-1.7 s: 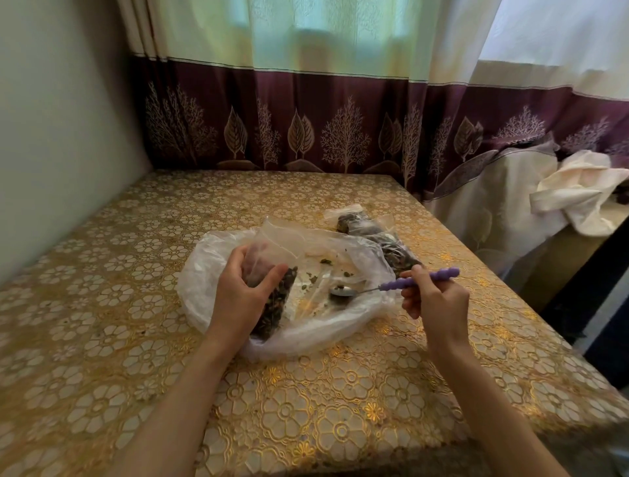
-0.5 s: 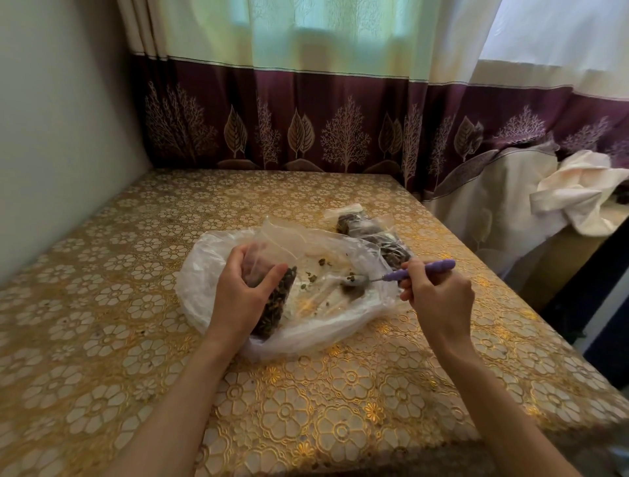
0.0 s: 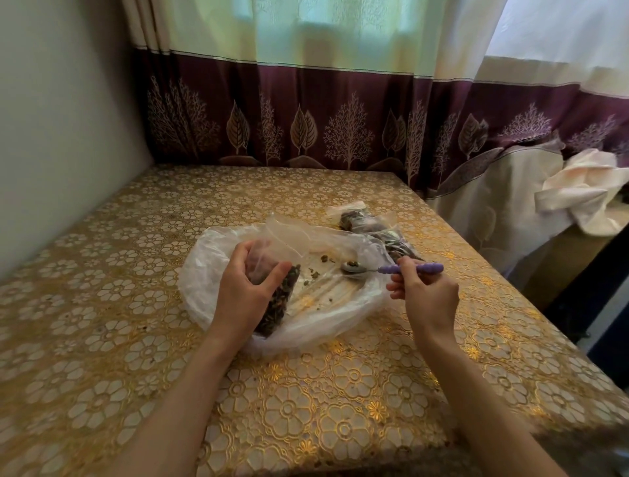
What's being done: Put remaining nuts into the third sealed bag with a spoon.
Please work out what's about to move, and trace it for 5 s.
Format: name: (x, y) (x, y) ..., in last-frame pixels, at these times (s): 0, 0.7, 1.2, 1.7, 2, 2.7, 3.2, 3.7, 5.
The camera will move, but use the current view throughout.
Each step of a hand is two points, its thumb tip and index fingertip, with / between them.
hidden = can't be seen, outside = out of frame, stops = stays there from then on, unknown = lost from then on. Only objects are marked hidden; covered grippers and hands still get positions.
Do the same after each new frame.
metal spoon with purple handle: (389, 269) (354, 285) (365, 260) (358, 257) (360, 250) (343, 227) (362, 250) (328, 242) (354, 195)
small clear zip bag of nuts: (276, 281) (275, 282) (276, 280) (277, 279) (278, 278) (273, 281) (264, 275) (258, 271) (259, 271)
left hand: (291, 261)/(272, 240) (290, 260)/(269, 240) (294, 262)/(273, 241) (292, 260)/(270, 238) (292, 262)/(271, 240) (294, 263)/(276, 249) (272, 246)/(257, 242) (265, 242)/(254, 241) (265, 244)/(250, 239)
right hand: (405, 256)/(388, 266) (372, 267)/(357, 283) (379, 245)/(367, 258) (368, 250)/(355, 254) (374, 240)/(361, 247) (363, 223)/(351, 221) (374, 231)/(362, 248) (343, 230)/(326, 243) (376, 180)/(357, 195)

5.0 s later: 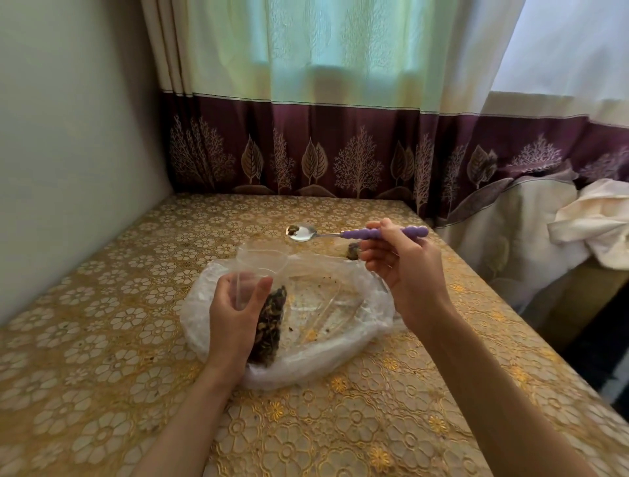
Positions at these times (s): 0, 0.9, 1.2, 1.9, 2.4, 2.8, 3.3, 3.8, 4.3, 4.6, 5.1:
metal spoon with purple handle: (356, 234) (327, 276) (322, 285) (270, 298) (254, 305) (271, 304) (291, 300) (304, 254) (223, 253) (267, 237) (268, 281)
small clear zip bag of nuts: (263, 305) (215, 263) (146, 275) (144, 297) (164, 298) (155, 300) (152, 301) (173, 307) (170, 312) (172, 310) (165, 309)
left hand: (270, 278)/(256, 272) (219, 238)/(215, 232) (136, 247)/(143, 252) (137, 261)/(158, 276) (158, 265)/(176, 272) (148, 265)/(166, 272) (149, 264)/(159, 278) (186, 277)/(179, 267) (192, 281)/(180, 265) (189, 281)/(180, 267) (176, 273)/(174, 274)
right hand: (378, 219)/(358, 235) (339, 258)/(324, 274) (331, 269)/(317, 283) (283, 272)/(270, 298) (267, 290)/(251, 306) (289, 295)/(273, 305) (309, 291)/(299, 296) (327, 241)/(313, 250) (242, 242)/(228, 246) (289, 229)/(274, 234) (279, 265)/(266, 273)

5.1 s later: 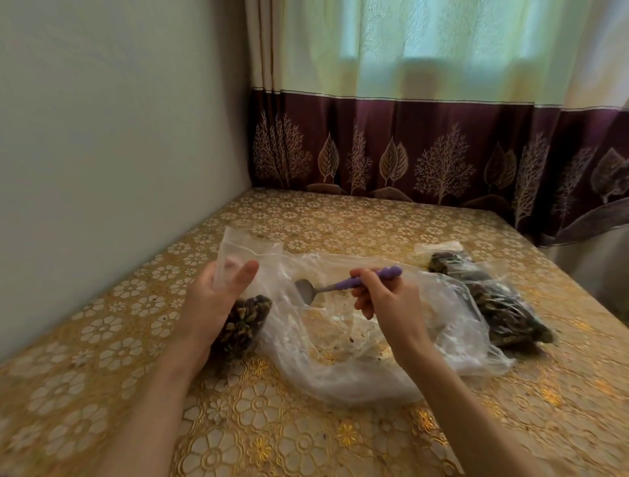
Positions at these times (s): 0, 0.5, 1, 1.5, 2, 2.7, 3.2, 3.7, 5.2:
metal spoon with purple handle: (347, 284) (343, 288) (330, 296) (350, 286) (362, 250) (402, 252) (544, 348) (524, 371) (517, 353)
small clear zip bag of nuts: (243, 298) (244, 308) (251, 304) (242, 301) (253, 304) (256, 294) (316, 281) (376, 309) (371, 330)
large translucent white plastic bag: (367, 329) (367, 329) (367, 329) (367, 329) (367, 329) (367, 329) (367, 329) (354, 319) (357, 334)
left hand: (258, 262)/(252, 264) (264, 281)/(246, 261) (271, 281)/(260, 258) (258, 273)/(247, 256) (276, 276)/(264, 259) (260, 265)/(261, 259) (317, 239)/(327, 247) (384, 272)/(380, 267) (376, 286)/(377, 288)
right hand: (361, 268)/(347, 275) (355, 265)/(338, 290) (346, 288)/(329, 297) (369, 277)/(356, 282) (387, 239)/(367, 248) (448, 223)/(420, 242) (477, 267)/(486, 295) (465, 335)/(488, 331) (533, 322)/(506, 347)

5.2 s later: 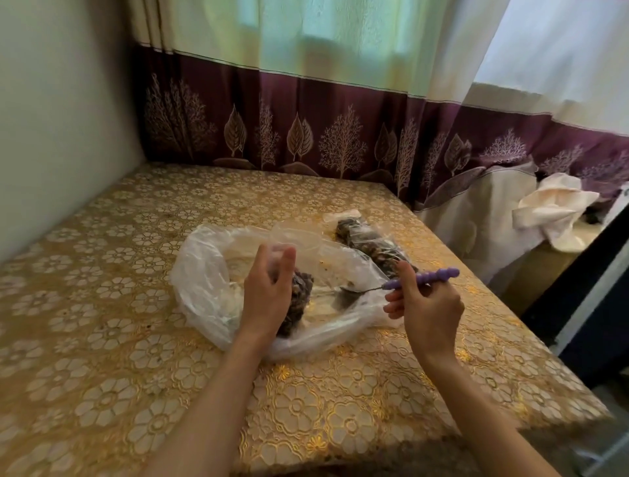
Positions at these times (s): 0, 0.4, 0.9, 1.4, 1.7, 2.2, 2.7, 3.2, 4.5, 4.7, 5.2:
metal spoon with purple handle: (396, 284) (387, 286) (396, 284) (390, 285) (392, 286) (391, 253) (361, 239) (402, 280) (406, 288) (391, 287) (404, 291)
left hand: (294, 248)/(295, 250) (292, 248)/(293, 252) (292, 247)/(293, 252) (292, 248)/(294, 254) (292, 248)/(294, 253) (296, 249)/(295, 253) (307, 254)/(293, 254) (299, 252)/(296, 254) (298, 253)/(296, 254) (298, 252)/(296, 255) (293, 249)/(292, 249)
right hand: (405, 260)/(389, 282) (395, 265)/(380, 283) (407, 266)/(393, 281) (396, 274)/(388, 280) (401, 272)/(389, 284) (406, 238)/(388, 251) (361, 234)/(358, 230) (415, 253)/(398, 275) (416, 266)/(405, 279) (392, 278)/(390, 278) (422, 276)/(404, 288)

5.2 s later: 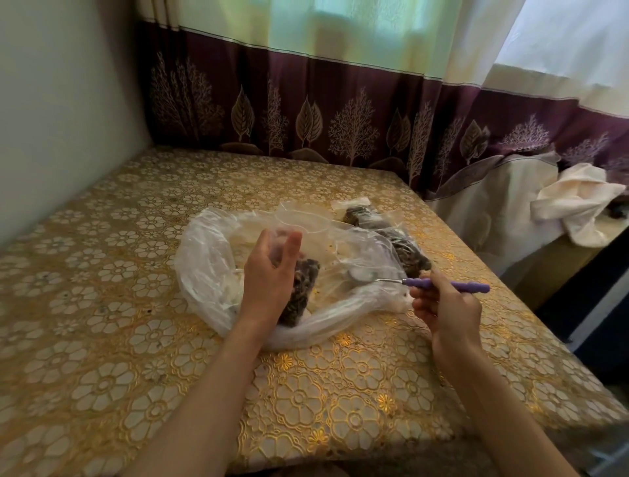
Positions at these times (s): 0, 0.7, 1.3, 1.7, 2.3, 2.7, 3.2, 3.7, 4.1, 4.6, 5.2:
metal spoon with purple handle: (416, 282) (426, 287) (424, 268) (396, 198) (384, 194) (384, 200) (405, 199) (438, 223) (330, 279) (321, 290) (320, 294)
small clear zip bag of nuts: (300, 269) (155, 221) (169, 256) stops
large translucent white plastic bag: (290, 277) (290, 277) (307, 269) (307, 259) (300, 260) (302, 263) (305, 266) (327, 272) (318, 275) (319, 275) (321, 268)
left hand: (300, 235)/(299, 235) (134, 176)/(148, 187) (266, 225)/(275, 206) (332, 280)/(330, 267) (324, 273)/(322, 241) (325, 276)/(336, 254) (331, 285)/(341, 269) (305, 206)/(296, 191) (239, 231)/(249, 188) (292, 198)/(315, 171) (268, 196)/(269, 168)
right hand: (435, 268)/(416, 280) (413, 243)/(408, 253) (378, 242)/(388, 242) (358, 196)/(372, 199) (337, 200)/(348, 203) (342, 199)/(353, 203) (364, 201)/(372, 202) (409, 177)/(408, 189) (305, 250)/(293, 248) (308, 272)/(293, 260) (301, 270)/(294, 255)

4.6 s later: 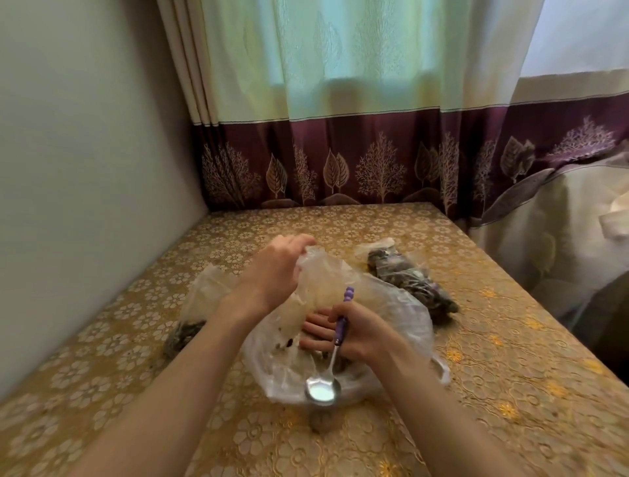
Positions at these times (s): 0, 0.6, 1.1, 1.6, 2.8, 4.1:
metal spoon with purple handle: (337, 341) (334, 346) (333, 344) (353, 312) (359, 336) (405, 343)
large translucent white plastic bag: (332, 327) (333, 320) (335, 323) (321, 323) (326, 320) (325, 340)
left hand: (297, 258)/(316, 231) (275, 259)/(276, 234) (281, 262)/(296, 243) (264, 266)/(265, 235) (286, 267)/(273, 238) (338, 359)/(307, 326)
right hand: (322, 324)/(309, 312) (315, 322)/(308, 308) (315, 322)/(306, 299) (361, 274)/(341, 286) (360, 318)/(354, 335) (417, 321)/(401, 342)

